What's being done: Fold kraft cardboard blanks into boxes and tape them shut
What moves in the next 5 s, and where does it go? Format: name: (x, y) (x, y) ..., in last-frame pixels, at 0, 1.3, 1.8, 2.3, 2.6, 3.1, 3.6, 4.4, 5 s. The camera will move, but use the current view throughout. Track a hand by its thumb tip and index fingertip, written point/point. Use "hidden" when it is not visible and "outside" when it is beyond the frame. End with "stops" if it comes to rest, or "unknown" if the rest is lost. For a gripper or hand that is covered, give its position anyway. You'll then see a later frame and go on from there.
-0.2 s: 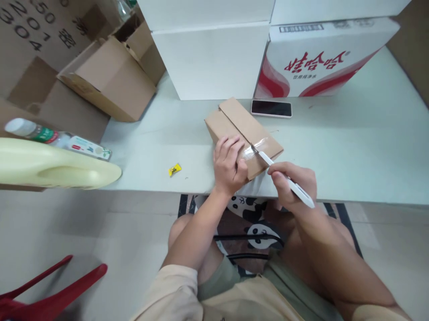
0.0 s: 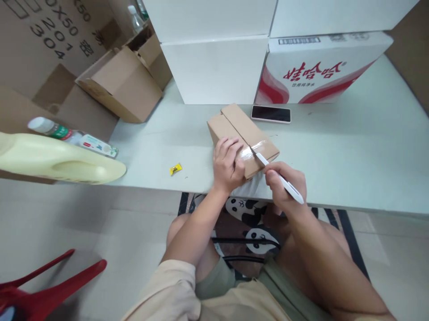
white utility knife: (280, 177) hidden hidden hidden hidden hidden (268, 155) (263, 155) (126, 110)
small kraft cardboard box: (243, 140) (233, 134) (236, 136) (243, 155) (228, 154) (239, 153) (416, 142) (374, 88) (374, 88)
left hand: (242, 159)/(244, 146) (203, 151)/(199, 144) (202, 149)/(201, 145) (199, 151)/(201, 156) (192, 149)/(194, 152) (195, 143)/(199, 142) (190, 141)/(200, 140) (181, 141)/(189, 143) (143, 148)/(147, 148)

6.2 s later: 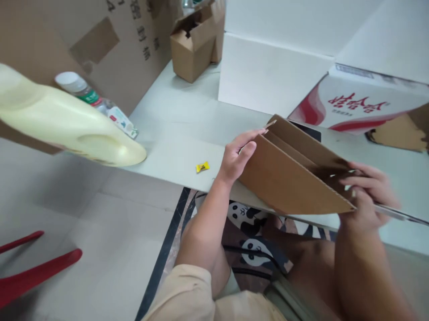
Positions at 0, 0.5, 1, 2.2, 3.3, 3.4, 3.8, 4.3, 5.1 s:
white utility knife: (395, 214) (378, 199) (400, 210) (414, 200) (382, 168) outside (385, 186) (365, 184) (367, 200)
small kraft cardboard box: (298, 171) (288, 173) (283, 176) (287, 151) (288, 163) (289, 163) (286, 162) stops
left hand: (260, 140)/(268, 139) (267, 144)/(267, 155) (271, 146)/(269, 143) (265, 156)/(266, 161) (304, 180)/(305, 164) (305, 182)/(306, 164) (306, 184)/(307, 164) (306, 183)/(304, 164) (305, 183)/(304, 165)
right hand: (352, 188)/(338, 183) (334, 181)/(361, 165) (344, 193)/(339, 181) (358, 190)/(345, 163) (387, 166)/(386, 157) (401, 167)/(404, 153) (369, 172)/(339, 167) (340, 174)/(343, 167) (347, 183)/(327, 182)

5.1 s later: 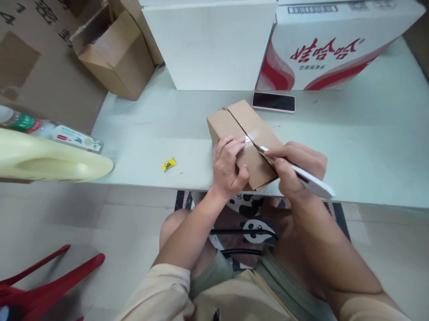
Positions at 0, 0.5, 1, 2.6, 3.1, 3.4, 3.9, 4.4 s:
white utility knife: (298, 174) (291, 146) (297, 141) (297, 141) hidden hidden hidden hidden
small kraft cardboard box: (245, 143) (228, 143) (231, 134) (221, 190) (220, 144) (237, 140) (241, 144) (317, 136)
left hand: (247, 166)/(247, 146) (214, 154)/(213, 137) (208, 142)/(204, 136) unknown
right hand: (278, 159)/(266, 161) (282, 147)/(287, 134) (267, 166)/(263, 154) (285, 164)/(276, 148) (324, 129)/(300, 128) (327, 129)/(293, 131) (303, 140)/(295, 138) (376, 173)/(373, 187)

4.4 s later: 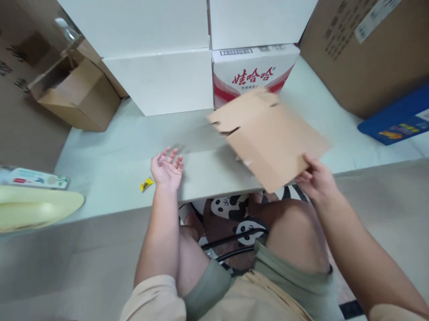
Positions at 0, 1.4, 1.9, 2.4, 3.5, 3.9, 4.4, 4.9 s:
white utility knife: hidden (149, 125) (83, 105) (207, 122) (257, 151) (244, 158) (264, 148) (278, 135)
small kraft cardboard box: (269, 136) (303, 81) stops
small kraft cardboard box: (79, 95) (79, 95) (91, 109) (182, 135) (193, 149) (192, 128) (216, 142) (221, 142)
left hand: (159, 153)/(168, 150) (107, 169)/(115, 169) (98, 170)/(107, 169) (91, 168)/(94, 165) (151, 146)/(153, 140) (167, 143)/(185, 153) (200, 150)/(199, 150) (215, 150)/(220, 140)
right hand: (300, 154)/(303, 165) (152, 138)/(156, 134) (79, 115)/(88, 108) (163, 144)/(166, 133) (238, 149)/(232, 145) (229, 156)/(215, 139) (244, 153)/(233, 144) (268, 134)/(269, 136)

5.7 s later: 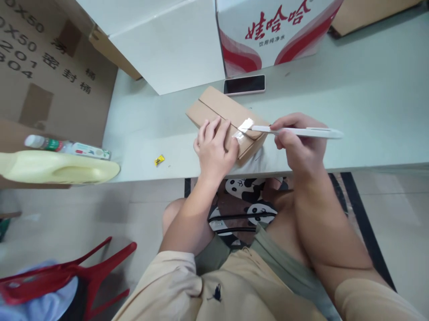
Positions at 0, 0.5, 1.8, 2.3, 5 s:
white utility knife: (295, 132) (293, 138) (279, 126) (279, 121) (279, 121)
small kraft cardboard box: (227, 123) (230, 125) (220, 147) (227, 134) (209, 128)
left hand: (235, 138)/(230, 122) (244, 136)/(236, 121) (218, 182)/(202, 155) (217, 170)/(205, 154) (185, 152)/(184, 147)
right hand: (278, 130)/(270, 133) (282, 129)/(269, 141) (261, 151)/(262, 137) (252, 154)/(262, 119) (274, 123)/(253, 125)

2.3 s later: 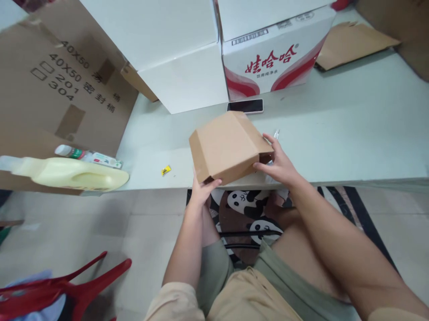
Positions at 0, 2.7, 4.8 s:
white utility knife: (276, 136) (276, 136) (252, 146)
small kraft cardboard box: (229, 147) (214, 141) (285, 65)
left hand: (220, 179)/(209, 165) (191, 162)/(190, 158) (158, 159)/(166, 162)
right hand: (252, 165)/(260, 134) (271, 137)/(253, 139) (250, 158)/(252, 150)

